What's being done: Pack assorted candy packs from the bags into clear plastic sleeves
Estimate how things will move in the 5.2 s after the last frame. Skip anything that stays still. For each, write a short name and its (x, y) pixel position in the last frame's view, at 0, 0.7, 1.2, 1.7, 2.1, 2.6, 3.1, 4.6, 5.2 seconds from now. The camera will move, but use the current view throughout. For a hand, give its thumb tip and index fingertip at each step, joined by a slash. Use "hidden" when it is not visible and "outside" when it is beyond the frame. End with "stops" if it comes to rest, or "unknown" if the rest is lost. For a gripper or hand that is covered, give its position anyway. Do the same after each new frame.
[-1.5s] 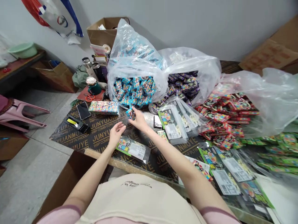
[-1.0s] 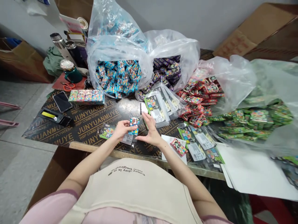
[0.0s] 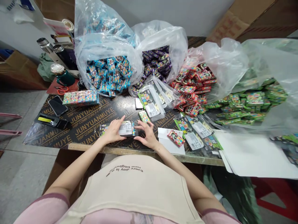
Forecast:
clear sleeve with green printed card: (119, 129) (108, 126) (105, 127) (113, 127) (117, 130) (114, 130) (114, 130) (114, 130) (117, 131)
purple candy pack: (139, 103) (129, 112) (129, 114) (130, 125) hidden hidden hidden hidden hidden
green candy pack: (144, 116) (144, 116) (144, 116) (144, 116) (144, 116) (144, 116) (141, 120) (140, 125) (138, 126)
red candy pack: hidden hidden hidden hidden (195, 99) (153, 111) (146, 114) (143, 122) (144, 121)
left hand: (125, 137)/(125, 116) (114, 134)/(114, 118) (117, 132)/(114, 118) (124, 134)/(126, 119) (128, 134)/(129, 121) (141, 120)/(138, 114) (137, 129)/(135, 116) (141, 126)/(141, 122) (130, 122)/(134, 123)
right hand: (134, 138)/(136, 121) (136, 114)/(128, 111) (128, 120)/(129, 106) (130, 136)/(130, 117) (187, 100)/(199, 94) (159, 109)/(159, 105) (143, 123)/(146, 109) (139, 133)/(138, 115) (138, 137)/(141, 117)

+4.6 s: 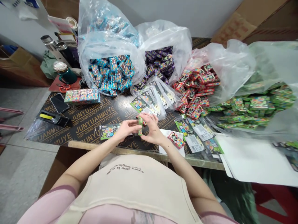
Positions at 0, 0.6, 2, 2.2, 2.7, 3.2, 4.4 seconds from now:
clear sleeve with green printed card: (113, 131) (117, 131) (140, 133) (139, 135) (141, 135) stops
green candy pack: (140, 126) (139, 127) (141, 116) (142, 117) hidden hidden hidden
left hand: (142, 127)/(141, 123) (131, 122)/(134, 124) (134, 119)/(136, 120) (137, 118)/(136, 117) (143, 119)/(141, 117) (143, 123)/(143, 124) (143, 123)/(142, 126)
right hand: (139, 134)/(139, 116) (138, 137)/(141, 117) (146, 115)/(149, 112) (150, 117)/(153, 112) (150, 118)/(149, 117) (161, 123)/(159, 119) (171, 126)/(172, 127)

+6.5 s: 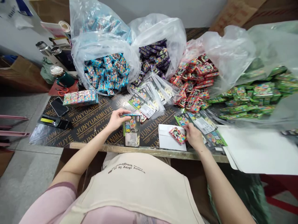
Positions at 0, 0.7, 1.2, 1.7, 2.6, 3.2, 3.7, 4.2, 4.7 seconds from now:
clear sleeve with green printed card: (132, 131) (132, 132) (132, 133) (130, 133) (77, 96) stops
clear sleeve with green printed card: (142, 106) (142, 106) (142, 106) (142, 106) (139, 105) (143, 107) (143, 103) (127, 125) (128, 134)
left hand: (131, 117)/(130, 113) (132, 118)/(131, 118) (131, 122)/(133, 122) (131, 122)/(129, 123) (92, 102)/(93, 94) (86, 106)/(81, 89) (105, 103)/(98, 89) (127, 120)/(137, 119) (133, 129)/(137, 128)
right hand: (185, 128)/(184, 129) (138, 116)/(144, 113) (145, 120)/(143, 116) (130, 121)/(135, 120) (142, 109)/(150, 104) (148, 108)/(153, 103) (151, 103)/(152, 103) (137, 117)/(141, 113) (134, 127)/(132, 117)

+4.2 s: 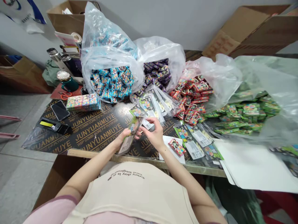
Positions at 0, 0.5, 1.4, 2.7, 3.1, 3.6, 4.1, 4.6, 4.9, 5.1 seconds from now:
clear sleeve with green printed card: (131, 134) (132, 144) (138, 133) (147, 139) (141, 142) (141, 144) (142, 144) (117, 129) (109, 135) (110, 135)
blue candy pack: hidden hidden hidden hidden hidden hidden hidden hidden (130, 89) (128, 98)
left hand: (131, 130)/(141, 129) (136, 139)/(140, 138) (135, 131)/(133, 131) (144, 141)/(145, 133) (137, 131)/(138, 129) (139, 132)/(137, 130) (138, 134)/(138, 135) (102, 125)/(101, 125) (91, 130)/(91, 131) (103, 125)/(103, 124)
right hand: (140, 127)/(144, 123) (137, 137)/(135, 127) (138, 142)/(137, 137) (163, 127)/(152, 128) (149, 131)/(147, 129) (148, 132)/(146, 131) (149, 135)/(146, 133) (133, 110)/(135, 104) (126, 91)/(134, 85) (127, 99)/(134, 92)

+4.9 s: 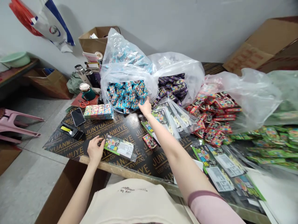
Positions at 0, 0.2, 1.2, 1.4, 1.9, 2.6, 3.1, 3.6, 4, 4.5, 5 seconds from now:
red candy pack: (149, 141) (149, 141) (149, 141) (149, 141) (149, 141) (149, 141) (149, 141) (149, 141) (149, 141) (149, 143) (149, 149)
clear sleeve with green printed card: (120, 147) (122, 148) (115, 147) (115, 147) (123, 149) (128, 148) (127, 150) (124, 150) (125, 148) (125, 153) (121, 152)
blue candy pack: (143, 101) (140, 110) (142, 143) (144, 149) (146, 152) hidden hidden hidden hidden hidden hidden
purple candy pack: hidden hidden hidden hidden hidden hidden (163, 104) (156, 139) (148, 146) (137, 150) hidden
left hand: (103, 140)/(103, 140) (114, 135)/(114, 134) (144, 139)/(146, 143) (145, 145)/(145, 144) (128, 159)/(134, 139) (135, 158)/(138, 135) (134, 161)/(142, 144) (136, 158)/(141, 149) (137, 154)/(142, 134) (134, 158)/(141, 147) (131, 158)/(136, 150)
right hand: (139, 103)/(148, 98) (139, 111)/(147, 104) (140, 152)/(145, 130) (142, 157)/(143, 137) (143, 159)/(145, 141) (150, 133)/(152, 124) (161, 108)/(159, 104) (152, 143)/(160, 130) (149, 152)/(149, 136) (148, 148)/(150, 135) (153, 148)/(156, 143)

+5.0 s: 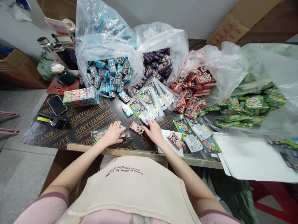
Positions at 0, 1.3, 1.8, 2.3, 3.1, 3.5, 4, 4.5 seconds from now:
red candy pack: (136, 128) (147, 133) (143, 136) (142, 130) (138, 129) hidden hidden hidden
clear sleeve with green printed card: (110, 134) (127, 135) (125, 134) (126, 131) (123, 131) (122, 132) (107, 134) (110, 134)
green candy pack: hidden hidden (240, 109) (234, 102) (136, 116) (136, 116) (135, 117) (141, 134)
left hand: (121, 139)/(125, 131) (136, 140)/(143, 124) (135, 138)/(141, 132) (135, 136)/(140, 130) (134, 134)/(136, 121) (133, 136)/(134, 124) (121, 134)/(123, 120) (119, 139)/(122, 123)
right hand: (141, 126)/(143, 122) (146, 137)/(148, 120) (229, 112)/(247, 112) (211, 103)/(221, 98) (142, 124)/(138, 127) (140, 124)/(140, 121) (136, 121)/(135, 113) (144, 142)/(137, 127)

